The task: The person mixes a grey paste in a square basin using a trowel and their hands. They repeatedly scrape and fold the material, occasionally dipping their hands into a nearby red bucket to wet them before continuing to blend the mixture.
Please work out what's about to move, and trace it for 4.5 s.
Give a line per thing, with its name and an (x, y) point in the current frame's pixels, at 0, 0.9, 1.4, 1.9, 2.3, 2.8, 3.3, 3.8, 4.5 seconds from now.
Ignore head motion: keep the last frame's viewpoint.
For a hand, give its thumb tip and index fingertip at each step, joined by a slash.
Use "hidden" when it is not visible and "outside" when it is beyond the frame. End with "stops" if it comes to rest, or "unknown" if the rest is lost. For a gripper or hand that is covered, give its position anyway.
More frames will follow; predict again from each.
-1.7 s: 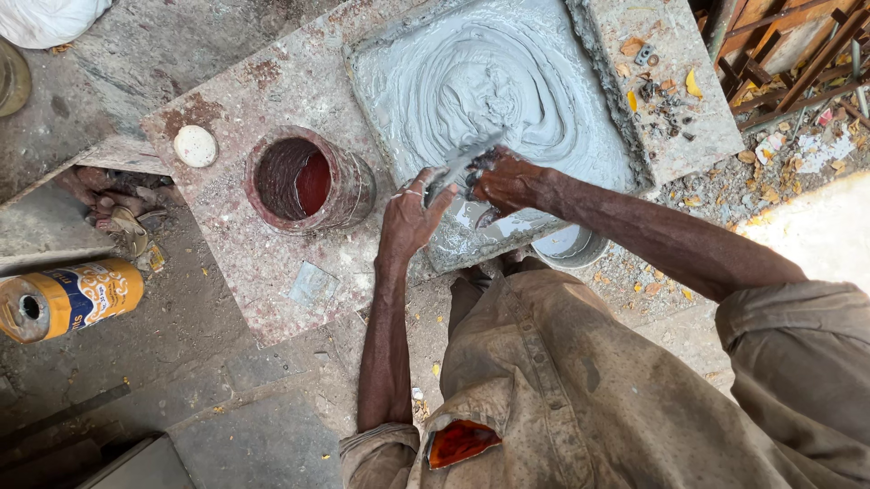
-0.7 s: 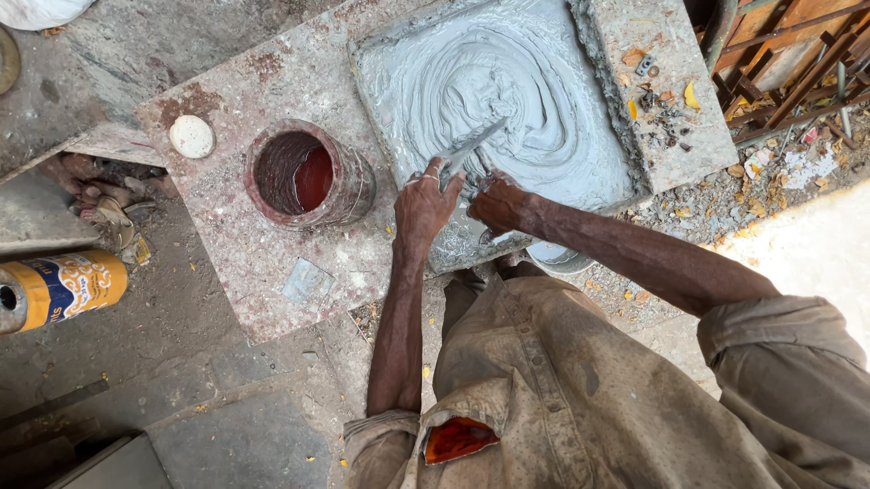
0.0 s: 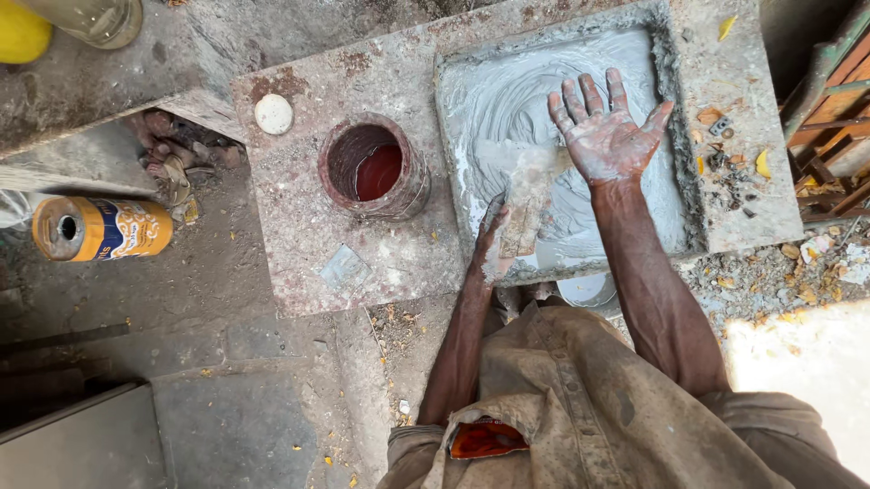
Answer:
T-shaped metal trowel: (526, 183) (498, 187) (487, 195) (511, 193) (498, 197) (503, 207) (539, 219) (614, 237) (592, 226)
left hand: (504, 206)/(516, 190) (480, 206)/(507, 196) (469, 213)/(480, 199) (498, 222)/(491, 205) (471, 212)/(498, 206) (492, 238)/(488, 208) (520, 224)/(529, 215) (598, 255)/(578, 245) (350, 223)/(341, 220)
right hand: (678, 102)/(611, 69) (693, 158)/(631, 133) (558, 233)/(564, 178) (574, 228)/(561, 195) (566, 226)/(574, 184) (596, 236)/(596, 203) (602, 264)/(596, 262) (651, 280)/(646, 285) (514, 215)/(506, 215)

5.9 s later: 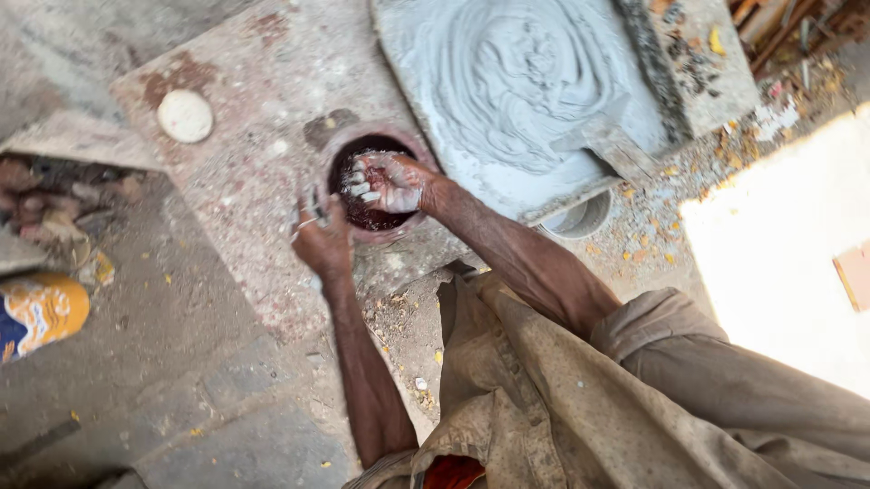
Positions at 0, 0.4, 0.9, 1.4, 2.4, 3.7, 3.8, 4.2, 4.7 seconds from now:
red cylindrical bucket: (377, 182) (364, 195) stops
left hand: (335, 203)/(305, 196) (328, 197)/(296, 191) (487, 65)/(513, 61) outside outside (514, 21)/(490, 5) (556, 21)/(510, 0) (513, 28)/(510, 15) (494, 43)/(506, 25)
right hand: (353, 154)/(350, 167) (457, 96)/(456, 98) (533, 20)/(532, 54) outside outside (527, 50)/(500, 56) (524, 36)/(497, 55) (513, 46)/(506, 49) (529, 73)/(510, 66)

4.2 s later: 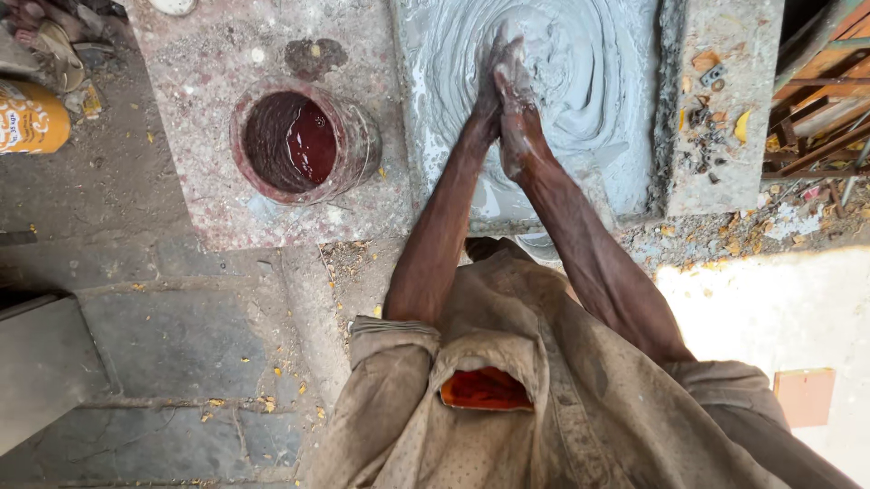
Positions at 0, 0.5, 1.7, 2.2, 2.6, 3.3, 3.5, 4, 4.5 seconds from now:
left hand: (527, 28)/(538, 11) (494, 37)/(507, 23) (545, 63)/(527, 46) (548, 63)/(534, 44) (574, 99)/(568, 55) (588, 96)/(588, 45) (593, 98)/(567, 41) (496, 83)/(538, 59) (545, 116)/(539, 109)
right hand: (513, 48)/(518, 47) (524, 84)/(510, 68) (525, 94)/(533, 78) (514, 90)/(488, 89) (564, 56)/(532, 57) (590, 80)/(540, 54) (598, 63)/(550, 50) (541, 84)/(531, 70) (529, 107)/(488, 80)

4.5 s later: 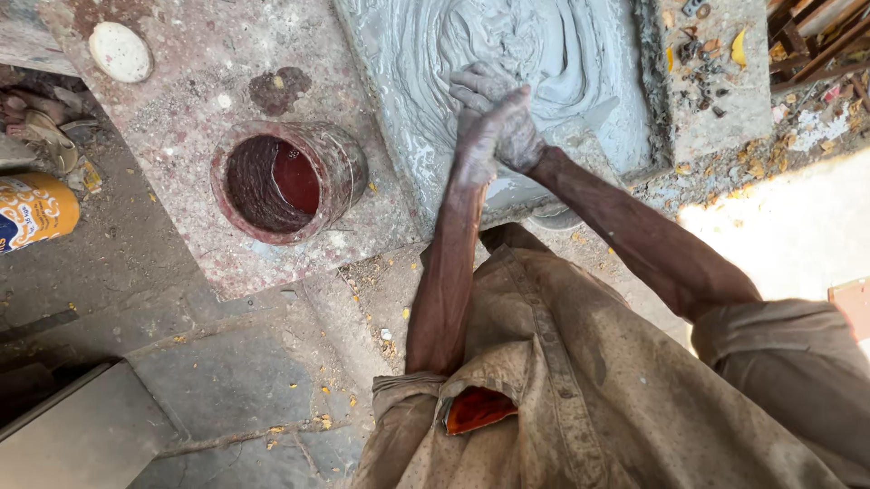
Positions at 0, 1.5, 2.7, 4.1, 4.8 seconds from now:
left hand: (523, 89)/(516, 82) (473, 62)/(474, 38) (491, 100)/(488, 74) (503, 96)/(490, 56) (534, 87)/(506, 69)
right hand: (504, 86)/(456, 68) (448, 71)/(461, 62) (427, 88)/(443, 75) (454, 54)/(466, 35) (485, 78)/(482, 41)

